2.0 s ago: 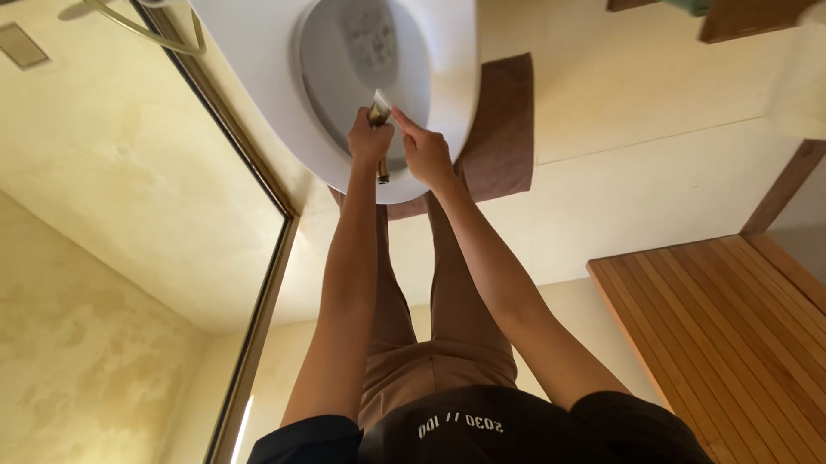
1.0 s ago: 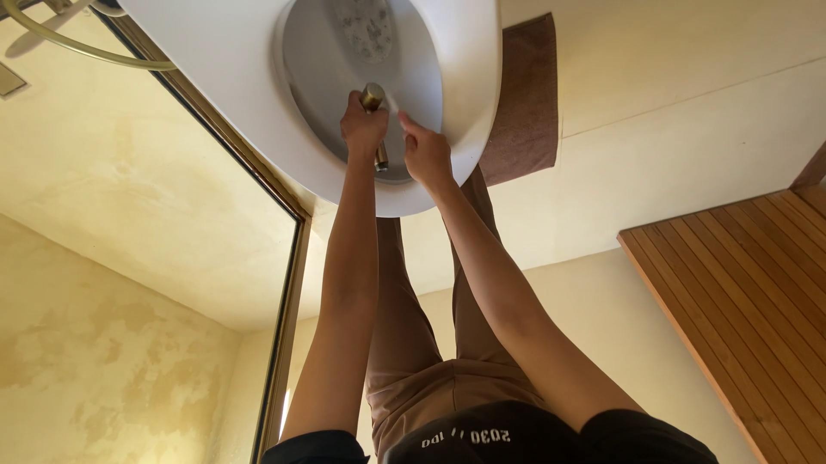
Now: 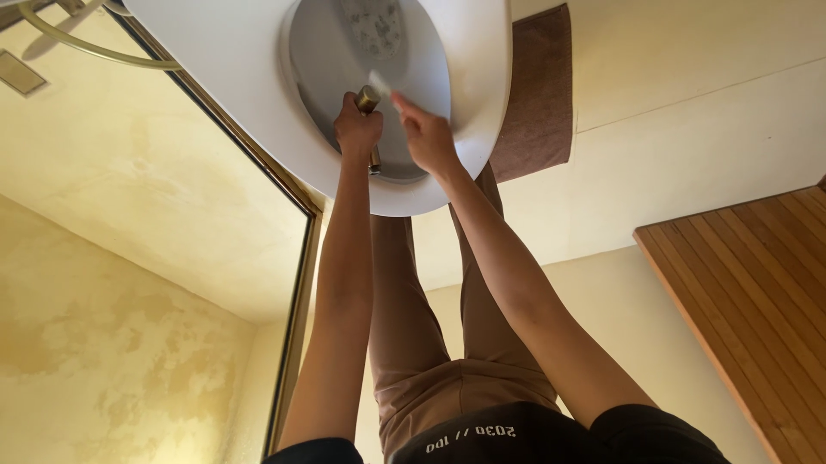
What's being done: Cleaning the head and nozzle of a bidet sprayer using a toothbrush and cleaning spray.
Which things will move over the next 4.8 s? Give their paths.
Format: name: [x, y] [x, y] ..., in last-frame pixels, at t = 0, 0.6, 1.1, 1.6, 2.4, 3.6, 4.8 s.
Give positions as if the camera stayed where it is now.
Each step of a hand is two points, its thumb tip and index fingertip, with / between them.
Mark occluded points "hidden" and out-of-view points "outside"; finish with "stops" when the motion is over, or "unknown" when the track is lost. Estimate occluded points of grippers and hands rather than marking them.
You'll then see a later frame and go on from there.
brass bidet sprayer head: [369, 116] [368, 112] [370, 112] [365, 100] [364, 110] [366, 144] [327, 149]
white toothbrush: [390, 94] [384, 82] [392, 90] [393, 95] [384, 95] [402, 141] [575, 174]
left hand: [373, 114]/[361, 100] [374, 111]/[360, 98] [374, 107]/[361, 92] [369, 99]/[356, 82] [373, 102]/[362, 83] [383, 137]/[374, 117] [327, 106]/[329, 105]
right hand: [402, 116]/[393, 92] [390, 119]/[378, 89] [401, 116]/[392, 87] [407, 124]/[398, 94] [398, 118]/[390, 88] [410, 153]/[423, 166] [575, 209]/[566, 202]

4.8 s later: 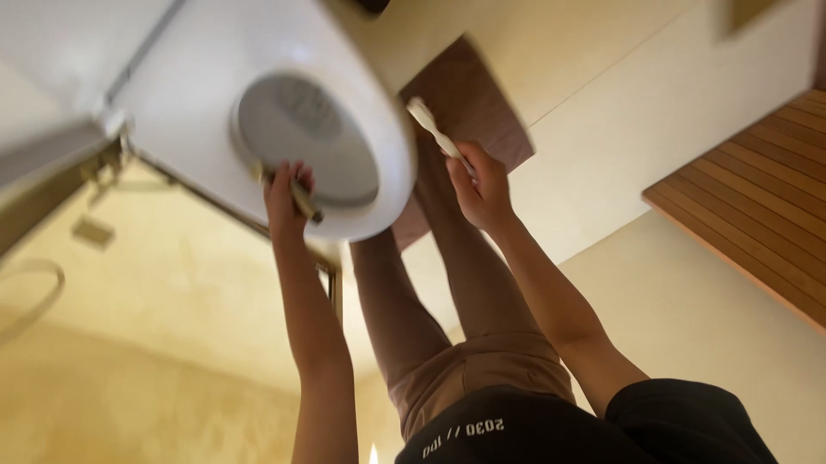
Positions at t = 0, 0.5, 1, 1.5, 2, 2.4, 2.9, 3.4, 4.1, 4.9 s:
brass bidet sprayer head: [297, 196] [303, 180] [337, 191] [308, 241] [339, 287] [331, 219] [380, 144] [457, 102] [376, 138] [402, 179]
white toothbrush: [440, 137] outside hidden hidden hidden hidden hidden hidden hidden hidden
gold flexible hose: [136, 186] [136, 186] [136, 186] [136, 186] [136, 186] [136, 186] [136, 186] [227, 159] [199, 197] [153, 290]
left hand: [286, 165]/[289, 165] [303, 145]/[311, 136] [334, 157]/[345, 160] [307, 214]/[320, 206] [322, 259]/[348, 280] [257, 248]/[261, 250] [246, 162]/[238, 157] [270, 54]/[258, 37] [286, 139]/[285, 138] [320, 280]/[287, 286]
right hand: [451, 161]/[448, 160] outside unknown

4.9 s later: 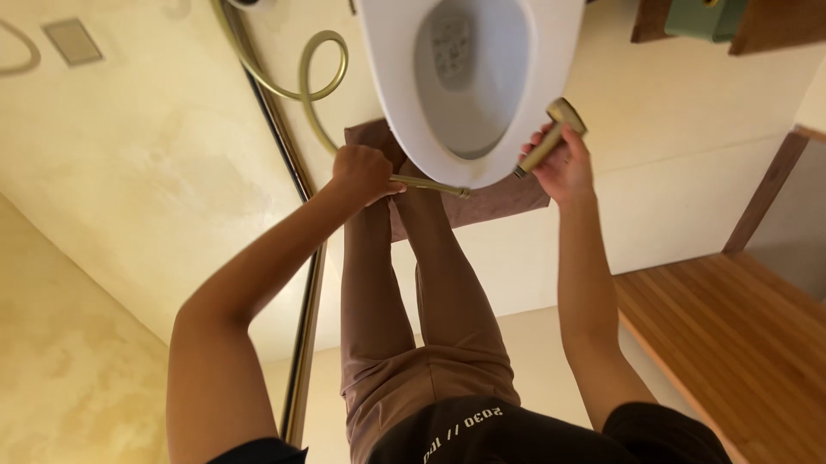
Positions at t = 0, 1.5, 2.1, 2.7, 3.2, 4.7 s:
brass bidet sprayer head: [551, 135] [486, 80] [478, 89] [477, 95] [485, 103] [470, 99]
gold flexible hose: [307, 98] [358, 56] [359, 15] outside outside [362, 6]
left hand: [400, 198]/[360, 189] [457, 131]/[450, 151] [457, 110]/[446, 101] [460, 120]/[434, 101] [466, 118]/[447, 95] [455, 120]/[430, 94]
right hand: [565, 124]/[547, 128] [482, 85]/[475, 76] [500, 94]/[523, 53] [494, 97]/[498, 76] [495, 71]/[477, 76] [512, 86]/[508, 48]

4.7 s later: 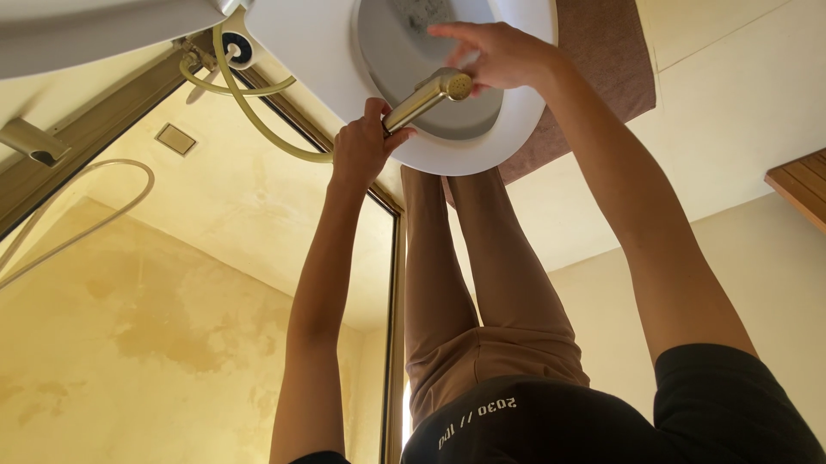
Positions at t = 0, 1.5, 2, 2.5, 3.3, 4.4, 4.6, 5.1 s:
brass bidet sprayer head: [426, 98] [414, 96] [407, 96] [454, 109] [449, 116] [449, 81] [455, 81] [457, 84]
gold flexible hose: [245, 110] [248, 113] [250, 114] [293, 116] [299, 116] [298, 136] [307, 138] [312, 139]
left hand: [416, 131]/[382, 114] [412, 134]/[380, 122] [408, 128]/[379, 129] [399, 99]/[407, 95] [416, 62]/[419, 51] [208, 68]/[222, 58] stops
right hand: [456, 74]/[436, 29] [448, 83]/[441, 55] [416, 107]/[417, 58] [432, 110]/[437, 116] [427, 122]/[435, 128] [454, 68]/[444, 80] [460, 66]/[450, 78] [464, 65]/[453, 76]

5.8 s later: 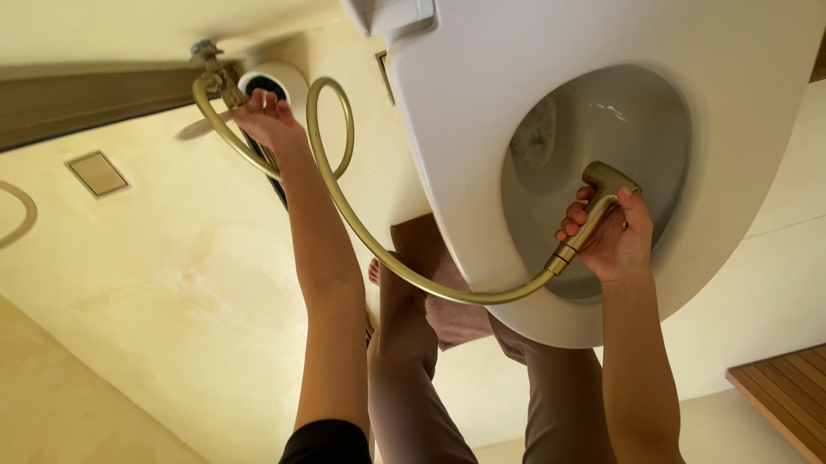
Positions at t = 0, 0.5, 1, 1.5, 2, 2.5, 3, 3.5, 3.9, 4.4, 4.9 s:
brass bidet sprayer head: [596, 210] [586, 207] [603, 215] [576, 193] [535, 167] [539, 164] [549, 160] [528, 159] [535, 155] [542, 158] [538, 191]
gold flexible hose: [351, 222] [334, 221] [374, 174] [447, 166] [379, 135] [373, 130] [381, 128] [383, 140] [378, 143] [385, 147] [428, 146]
brass water valve handle: [230, 93] [224, 93] [242, 64] stops
left hand: [232, 100]/[250, 95] [205, 94]/[232, 89] [416, 168]/[418, 155] [572, 133]/[573, 146] [566, 143]/[528, 176] [566, 163]/[520, 187] [569, 153]/[525, 187] [550, 135]/[524, 175] [535, 137]/[514, 177] [529, 141]/[512, 166] [536, 139]/[538, 149]
right hand: [626, 187]/[586, 197] [615, 184]/[576, 192] [593, 202]/[586, 208] [596, 191]/[574, 215] [557, 144]/[517, 175] [546, 121]/[537, 137] [552, 110]/[544, 130] [535, 156]/[520, 157] [547, 171]/[514, 164] [543, 165]/[516, 168] [570, 201]/[541, 192]

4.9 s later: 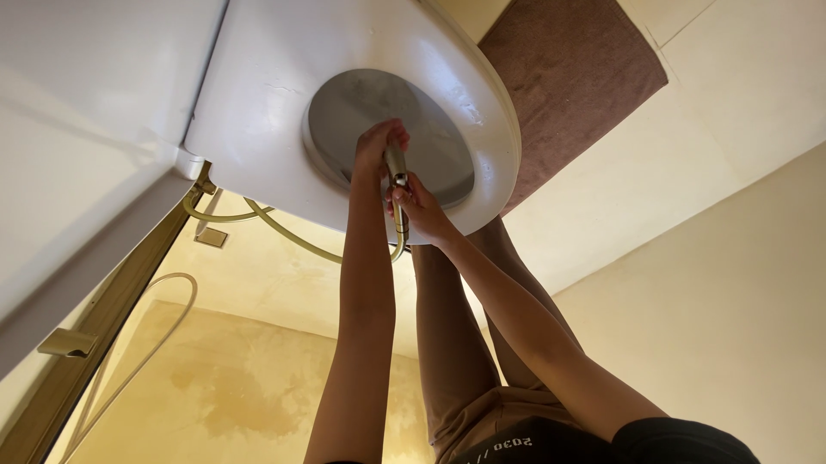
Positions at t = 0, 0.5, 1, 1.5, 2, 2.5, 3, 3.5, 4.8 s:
brass bidet sprayer head: [398, 170] [395, 164] [396, 161] [394, 156] [389, 153] [379, 145] [380, 168] [390, 178] [390, 165]
gold flexible hose: [277, 228] [287, 221] [290, 220] [291, 219] [294, 215] [293, 221] [275, 229] stops
left hand: [388, 119]/[396, 122] [405, 116]/[402, 128] [390, 103]/[392, 123] [385, 118]/[391, 113] [381, 113]/[390, 120] [396, 142]/[390, 153] [395, 170]/[386, 182] [407, 183]/[396, 191] [402, 170]/[392, 179]
right hand: [397, 186]/[389, 179] [392, 166]/[385, 165] [393, 169]/[386, 166] [392, 165]/[387, 163] [387, 161]/[385, 148] [387, 172]/[386, 153] [406, 174]/[398, 176] [373, 130]/[379, 153] [424, 195]/[416, 186]

